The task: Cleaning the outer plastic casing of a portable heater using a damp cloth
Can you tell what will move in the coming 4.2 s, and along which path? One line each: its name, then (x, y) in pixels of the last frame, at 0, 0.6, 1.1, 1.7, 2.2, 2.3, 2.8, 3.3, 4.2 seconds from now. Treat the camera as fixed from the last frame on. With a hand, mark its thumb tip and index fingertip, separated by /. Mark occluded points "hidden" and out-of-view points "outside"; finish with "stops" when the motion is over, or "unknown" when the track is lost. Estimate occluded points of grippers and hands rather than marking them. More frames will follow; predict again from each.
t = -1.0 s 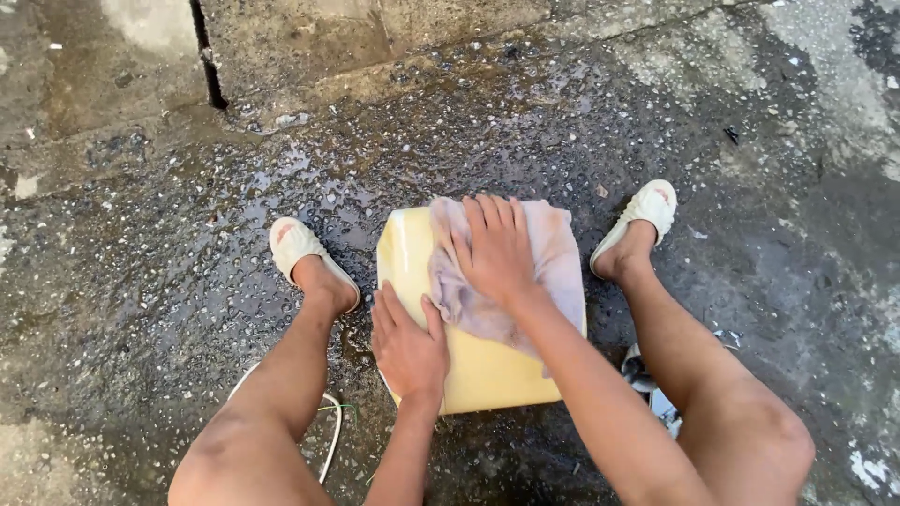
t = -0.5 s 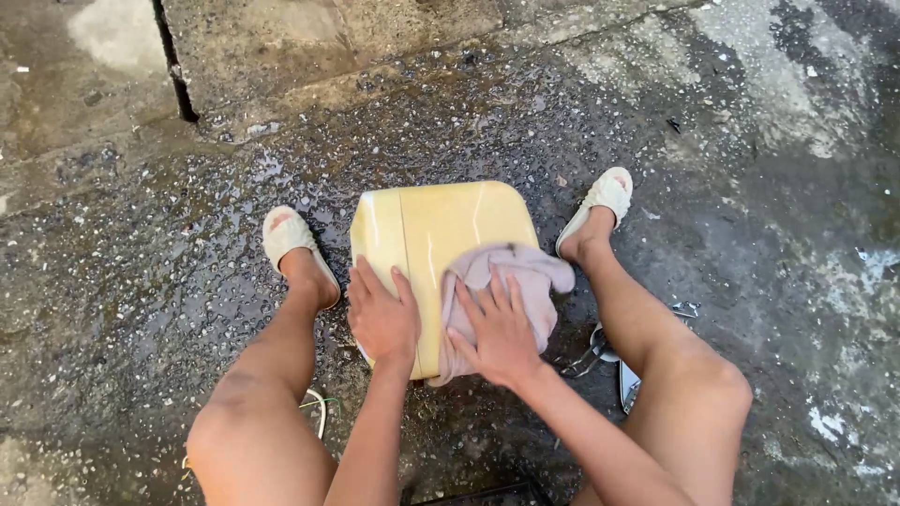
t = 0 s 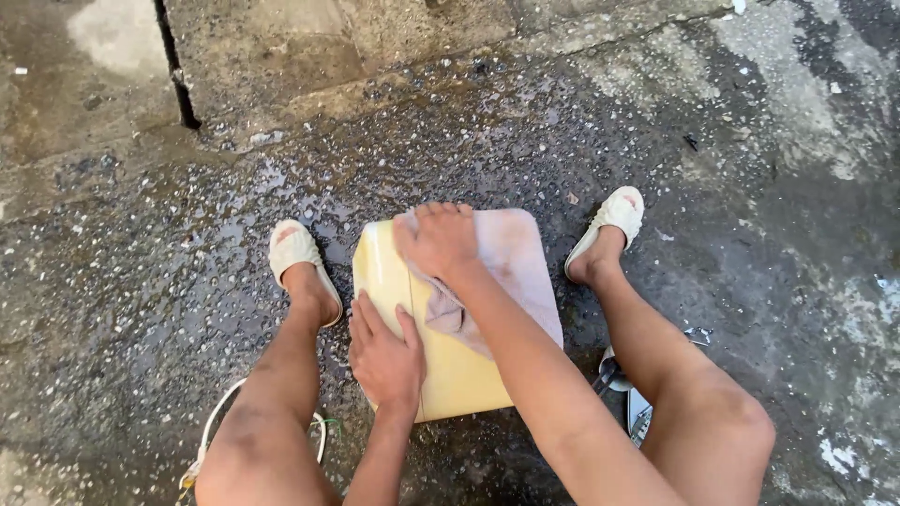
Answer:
pale pink cloth: (489, 274) (495, 282) (497, 351) (482, 317) (498, 292) (500, 312) (499, 299) (520, 351) (512, 397)
yellow plastic heater casing: (453, 315) (458, 319) (471, 317) (470, 312) (464, 305) (466, 314) (462, 311) (467, 309) (477, 316)
left hand: (400, 311)/(364, 297) (396, 310)/(369, 296) (381, 311)/(377, 296) (384, 309)/(378, 296) (391, 311)/(377, 294) (389, 312)/(376, 295) (389, 313)/(374, 295) (389, 310)/(376, 292) (394, 301)/(387, 282)
right hand: (399, 228)/(423, 218) (442, 262)/(469, 231) (478, 392)/(490, 331) (447, 374)/(456, 319) (443, 231)/(467, 201) (438, 262)/(457, 225) (456, 257)/(480, 217) (488, 372)/(508, 322) (640, 210)/(623, 196)

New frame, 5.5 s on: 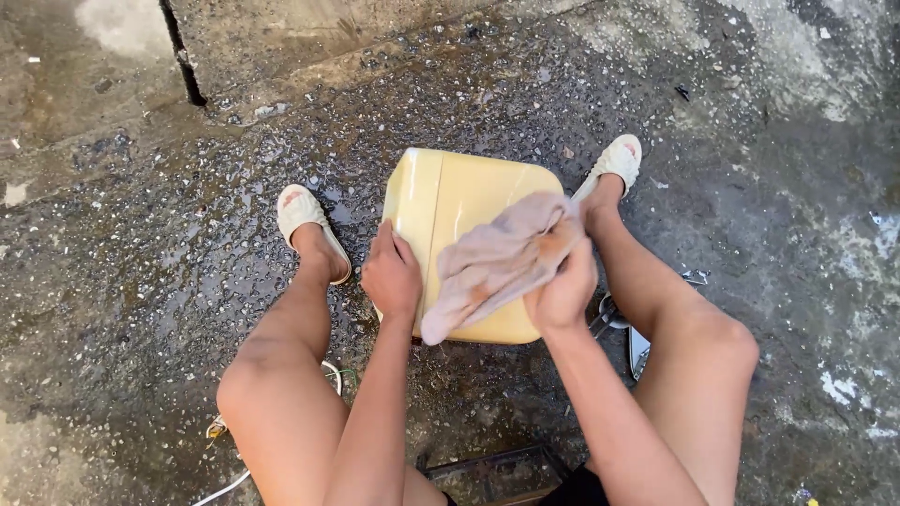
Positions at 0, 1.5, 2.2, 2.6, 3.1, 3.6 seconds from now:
pale pink cloth: (503, 261) (455, 176) (446, 267) (543, 196) (513, 298) (561, 260)
left hand: (396, 237)/(389, 223) (400, 238)/(390, 223) (401, 234)/(390, 218) (404, 233)/(395, 218) (405, 230)/(398, 215) (431, 221)/(388, 211)
right hand: (553, 231)/(540, 221) (458, 176)/(459, 162) (447, 263)/(443, 243) (550, 196)/(550, 181) (517, 305)/(513, 281) (574, 244)/(556, 243)

